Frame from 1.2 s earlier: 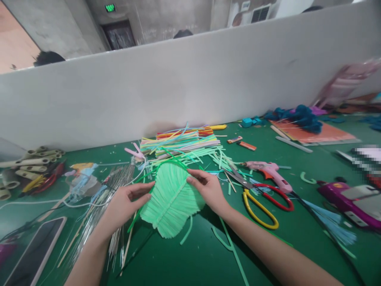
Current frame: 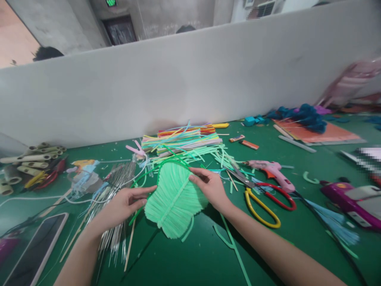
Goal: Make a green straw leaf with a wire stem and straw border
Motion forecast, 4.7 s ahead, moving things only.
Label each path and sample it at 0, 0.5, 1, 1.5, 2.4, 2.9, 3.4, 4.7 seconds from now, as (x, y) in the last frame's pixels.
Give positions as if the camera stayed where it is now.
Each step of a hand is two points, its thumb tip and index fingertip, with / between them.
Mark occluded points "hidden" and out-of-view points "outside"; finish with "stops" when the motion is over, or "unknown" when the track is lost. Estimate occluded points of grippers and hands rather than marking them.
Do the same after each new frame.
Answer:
light green leaf with wire stem: (174, 199) (176, 202) (175, 203) (175, 202) (173, 205) (183, 190) (205, 183) hidden
green pipe cleaner straw: (162, 162) (161, 165) (160, 167) (159, 168) (165, 174) (150, 169) (134, 178) (117, 173)
left hand: (151, 200)/(158, 187) (143, 212)/(156, 192) (146, 218)/(157, 193) (147, 219)/(156, 190) (152, 176)/(152, 183) (146, 179)/(144, 190) (157, 173)/(148, 183) unknown
right hand: (189, 176)/(187, 170) (188, 177)/(187, 170) (188, 177)/(187, 171) (188, 178)/(187, 171) (186, 180)/(185, 168) (205, 174)/(204, 171) (225, 202)/(224, 184) (131, 201)/(127, 197)

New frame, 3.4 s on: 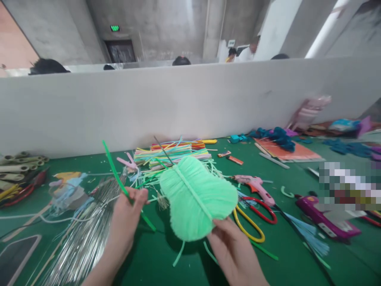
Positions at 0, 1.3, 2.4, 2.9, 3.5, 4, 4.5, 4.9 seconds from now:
light green leaf with wire stem: (195, 197) hidden (164, 215) stops
green pipe cleaner straw: (126, 192) (112, 187) (222, 142) (242, 145) (188, 174) (177, 191) (184, 192) (190, 192)
right hand: (213, 216)/(212, 199) (124, 215)/(120, 212) (222, 135)/(213, 140) (205, 169)/(221, 142) (196, 195)/(188, 181) (180, 195)/(171, 194) (185, 195)/(174, 190) (193, 192)/(178, 193)

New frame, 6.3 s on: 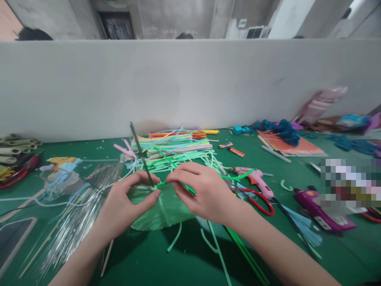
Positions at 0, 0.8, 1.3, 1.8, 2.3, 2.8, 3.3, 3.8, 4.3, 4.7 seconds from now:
green pipe cleaner straw: (199, 183) (201, 182) (201, 179) (202, 180) (197, 180) (200, 178) stops
left hand: (158, 189)/(156, 184) (159, 189)/(156, 183) (159, 182)/(157, 185) (162, 186)/(160, 184) (162, 183)/(160, 187) (163, 189)/(159, 185) (164, 188)/(159, 184) (164, 187)/(159, 184) (163, 185)/(160, 185) (161, 182)/(158, 187)
right hand: (175, 182)/(166, 183) (175, 183)/(164, 184) (176, 180)/(162, 181) (177, 183)/(164, 184) (180, 180)/(172, 182) (188, 174)/(176, 177) (186, 174)/(173, 180) (185, 173)/(173, 179) (185, 172)/(172, 178) (181, 176)/(170, 177)

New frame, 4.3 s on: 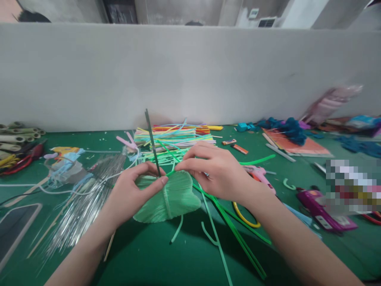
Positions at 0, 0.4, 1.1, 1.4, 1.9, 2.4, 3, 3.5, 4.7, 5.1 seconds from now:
light green leaf with wire stem: (167, 199) (166, 198) (167, 198) (167, 198) (167, 198) (166, 199) (162, 184) (166, 189) (165, 178) (156, 185)
green pipe cleaner straw: (205, 168) (204, 170) (204, 178) (203, 176) (203, 172) (204, 171) (171, 186) (180, 191) (186, 181) (196, 157)
left hand: (167, 177)/(164, 177) (165, 174)/(162, 179) (166, 173)/(162, 177) (159, 168)/(160, 174) (164, 173)/(160, 175) (164, 172)/(160, 174) (139, 170)/(142, 168) (151, 176)/(149, 174) (143, 163)/(141, 160) (158, 163)/(156, 161)
right hand: (190, 165)/(176, 171) (186, 169)/(175, 169) (189, 172)/(179, 169) (188, 169)/(178, 168) (189, 169)/(176, 169) (190, 166)/(181, 165) (160, 183)/(156, 179) (166, 187)/(158, 182) (176, 177)/(176, 166) (186, 155)/(170, 147)

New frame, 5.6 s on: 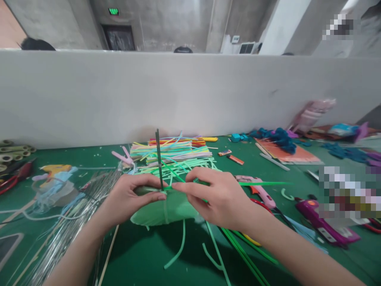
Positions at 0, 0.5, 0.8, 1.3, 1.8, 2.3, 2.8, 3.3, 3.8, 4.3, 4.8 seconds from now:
light green leaf with wire stem: (165, 207) (165, 206) (165, 204) (165, 202) (164, 201) (166, 204) (166, 203) (165, 204) (163, 198) stops
green pipe cleaner straw: (208, 185) (209, 181) (208, 177) (198, 173) (195, 177) (193, 175) (192, 173) (198, 170) (198, 170) (196, 169) (195, 173)
left hand: (166, 193)/(165, 189) (167, 190)/(167, 185) (166, 182)/(165, 185) (164, 179)/(161, 181) (163, 176)/(160, 178) (164, 176)/(161, 178) (166, 178)/(160, 182) (164, 176)/(161, 177) stops
right hand: (191, 189)/(175, 187) (190, 185)/(176, 185) (189, 181)/(175, 182) (184, 172)/(179, 173) (181, 173)/(179, 174) (172, 173)/(173, 175) (170, 171)/(170, 176) (178, 169)/(176, 172) (178, 170)/(177, 172) (178, 166)/(177, 170) (178, 171)/(175, 172)

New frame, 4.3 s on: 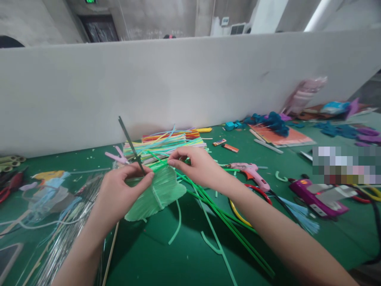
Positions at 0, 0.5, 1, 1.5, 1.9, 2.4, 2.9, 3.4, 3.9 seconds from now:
green pipe cleaner straw: (188, 162) (187, 166) (184, 178) (187, 188) (182, 182) (185, 177) (181, 172) (186, 173) (187, 170)
left hand: (154, 174)/(151, 173) (153, 172)/(151, 172) (151, 170)/(149, 170) (151, 170)/(147, 169) (149, 168)/(146, 168) (149, 168)/(146, 169) (152, 180)/(148, 172) (149, 180)/(147, 174) (149, 172)/(149, 172)
right hand: (169, 161)/(169, 165) (170, 166)/(167, 168) (172, 171)/(167, 169) (174, 175)/(170, 174) (174, 180)/(168, 177) (175, 168)/(171, 168) (158, 169)/(154, 169) (164, 170)/(157, 172) (164, 169)/(157, 173)

